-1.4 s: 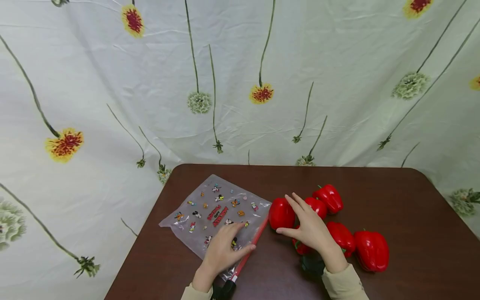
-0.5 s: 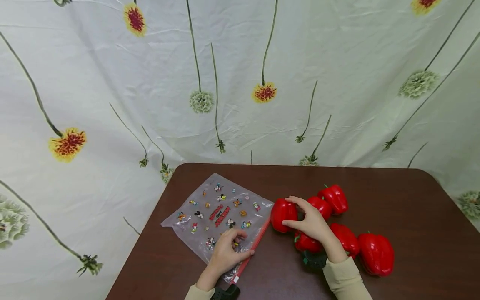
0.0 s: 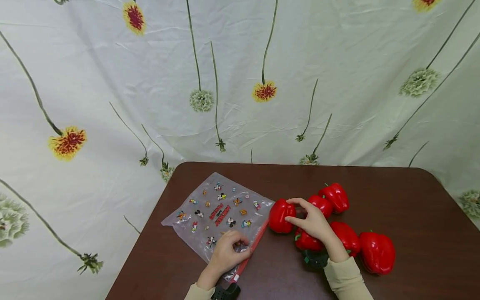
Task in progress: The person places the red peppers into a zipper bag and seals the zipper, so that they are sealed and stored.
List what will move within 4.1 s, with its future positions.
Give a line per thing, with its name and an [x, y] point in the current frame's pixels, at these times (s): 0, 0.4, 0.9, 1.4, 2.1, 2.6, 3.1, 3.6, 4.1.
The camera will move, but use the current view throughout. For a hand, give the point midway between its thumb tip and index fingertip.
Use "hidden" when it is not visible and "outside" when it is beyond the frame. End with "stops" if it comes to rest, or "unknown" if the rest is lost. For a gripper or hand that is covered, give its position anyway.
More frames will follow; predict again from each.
clear cartoon-print zipper bag: [220, 218] [220, 218] [219, 216] [219, 215] [220, 213] [224, 211] [226, 209] stops
red bell pepper: [282, 216] [281, 217] [281, 218] [278, 216] [271, 217] [269, 217] [266, 216] [262, 219] [261, 219]
left hand: [240, 247] [239, 245] [237, 239] [238, 236] [238, 230] [238, 224] [239, 216] stops
right hand: [277, 210] [277, 211] [277, 211] [276, 209] [270, 209] [269, 208] [266, 207] [259, 210] [260, 211]

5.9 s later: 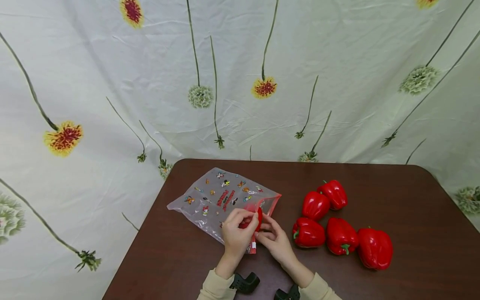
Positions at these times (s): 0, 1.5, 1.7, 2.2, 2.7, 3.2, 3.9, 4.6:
large red bell pepper: [375, 248] [375, 248] [375, 248] [375, 248] [375, 248] [382, 245] stops
right hand: [250, 223] [261, 215] [270, 207] [296, 201] [300, 220] [302, 228] [303, 229] [298, 225]

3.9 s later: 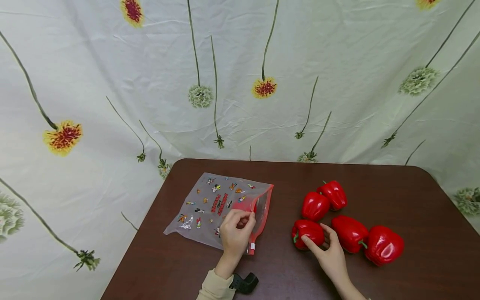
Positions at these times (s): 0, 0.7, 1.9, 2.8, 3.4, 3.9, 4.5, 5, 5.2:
red bell pepper: [245, 212] [245, 212] [245, 212] [245, 212] [242, 211] [238, 209] [235, 207] [230, 203] [230, 203]
red bell pepper: [307, 234] [302, 231] [272, 222] [265, 228] [260, 227] [256, 227] [252, 227] [247, 226] [246, 226]
right hand: [303, 229] [297, 225] [267, 216] [259, 222] [259, 225] [256, 226] [253, 230] [250, 233] [249, 234]

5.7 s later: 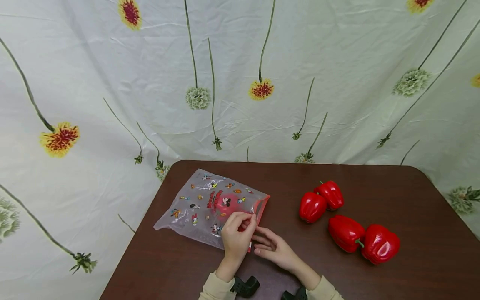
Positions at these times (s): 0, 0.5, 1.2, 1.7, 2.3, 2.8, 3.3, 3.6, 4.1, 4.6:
red bell pepper: [313, 207] [313, 207] [313, 207] [313, 207] [313, 207] [313, 206] [308, 203] [307, 203] [305, 205] [287, 206]
tapered red bell pepper: [347, 233] [347, 233] [347, 233] [347, 233] [352, 235] [356, 239] stops
large red bell pepper: [381, 244] [381, 244] [381, 244] [381, 244] [386, 246] [391, 250] stops
right hand: [245, 238] [244, 238] [253, 230] [286, 210] [307, 206] [309, 204] [307, 202] [304, 198] [298, 197] [283, 202]

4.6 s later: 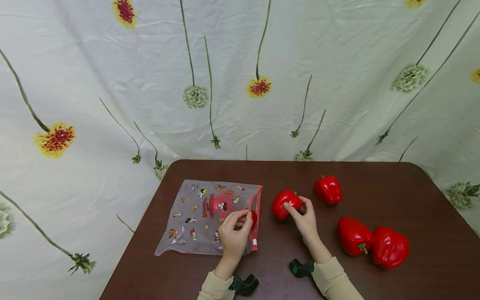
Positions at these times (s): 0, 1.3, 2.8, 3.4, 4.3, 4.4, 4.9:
red bell pepper: [246, 221] [246, 221] [238, 227] [238, 227] [239, 228] [238, 228] hidden
red bell pepper: [286, 204] [265, 203] [260, 204] stops
right hand: [282, 200] [260, 199] [257, 199] [257, 198] [255, 197] stops

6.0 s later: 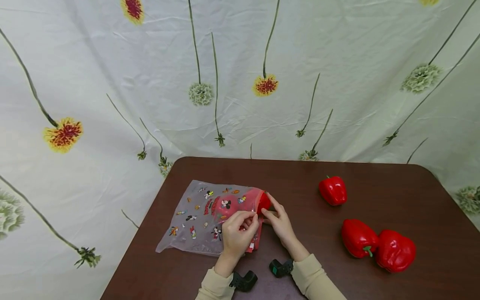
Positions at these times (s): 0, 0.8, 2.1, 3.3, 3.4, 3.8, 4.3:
red bell pepper: [257, 204] [249, 203] stops
right hand: [255, 201] [252, 206] [305, 192] [335, 190] [334, 190] [330, 191] [327, 192]

